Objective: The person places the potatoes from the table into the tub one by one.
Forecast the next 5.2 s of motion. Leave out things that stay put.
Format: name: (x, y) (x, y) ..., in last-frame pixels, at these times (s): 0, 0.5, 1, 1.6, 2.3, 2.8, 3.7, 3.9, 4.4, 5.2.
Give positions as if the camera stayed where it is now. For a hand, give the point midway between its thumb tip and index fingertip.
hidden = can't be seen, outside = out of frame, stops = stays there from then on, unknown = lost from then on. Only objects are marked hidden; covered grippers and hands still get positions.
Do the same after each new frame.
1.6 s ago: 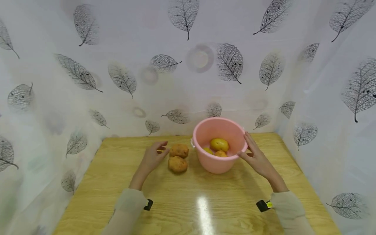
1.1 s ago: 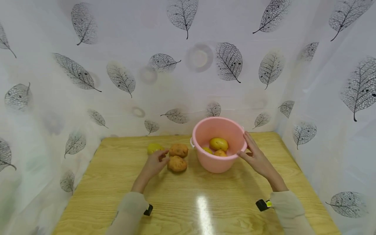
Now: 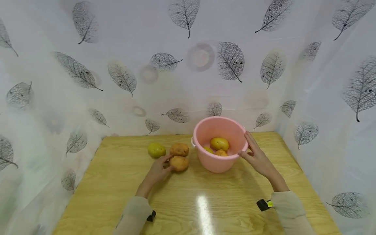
brown potato: (179, 163) (181, 164) (183, 165) (182, 164) (174, 155) (169, 149) (169, 136) (173, 135) (187, 132) (213, 132)
left hand: (172, 162) (177, 164) (179, 165) (178, 164) (171, 156) (164, 149) (164, 136) (168, 135) (182, 132) (210, 132)

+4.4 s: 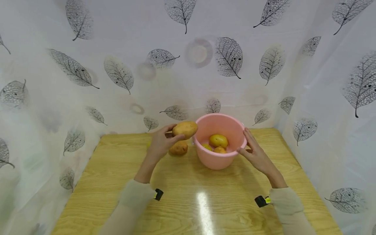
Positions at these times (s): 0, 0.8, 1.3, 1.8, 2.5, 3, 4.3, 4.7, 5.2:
brown potato: (185, 130) (212, 130) (222, 132) (226, 134) (228, 142) stops
left hand: (180, 130) (208, 130) (221, 133) (224, 133) (215, 131) (190, 128) (168, 138) (171, 140) (173, 143)

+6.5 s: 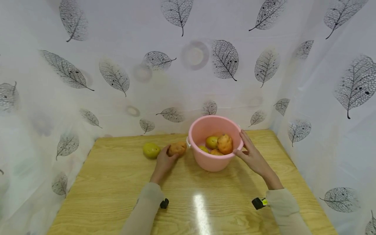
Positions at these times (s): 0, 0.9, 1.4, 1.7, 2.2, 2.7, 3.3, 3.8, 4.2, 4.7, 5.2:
brown potato with dark spots: (177, 149) (170, 142) (163, 137) (162, 136) (164, 134) (173, 130) (192, 129) (204, 128) (206, 129) (209, 148) (209, 148)
left hand: (173, 150) (166, 144) (159, 138) (157, 136) (159, 133) (169, 130) (190, 127) (202, 128) (204, 128) (200, 128) (181, 131)

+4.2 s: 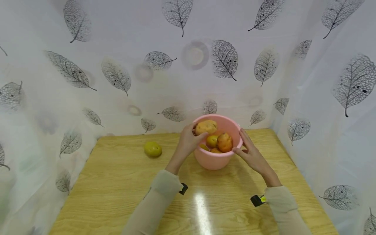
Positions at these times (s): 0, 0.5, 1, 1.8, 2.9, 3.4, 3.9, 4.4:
brown potato with dark spots: (206, 128) (209, 146) stops
left hand: (204, 127) (200, 127) (182, 130) (154, 137) (153, 153) (152, 152) (152, 150) (152, 148)

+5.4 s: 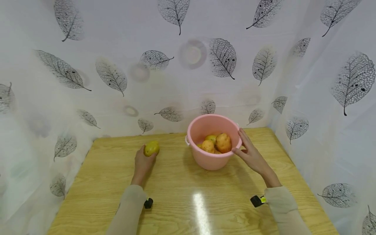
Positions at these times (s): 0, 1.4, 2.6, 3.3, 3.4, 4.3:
yellow-green potato: (152, 148) (145, 138) (152, 131) (177, 128) (181, 128) (205, 126)
left hand: (149, 150) (142, 138) (150, 130) (175, 128) (179, 128) (205, 125)

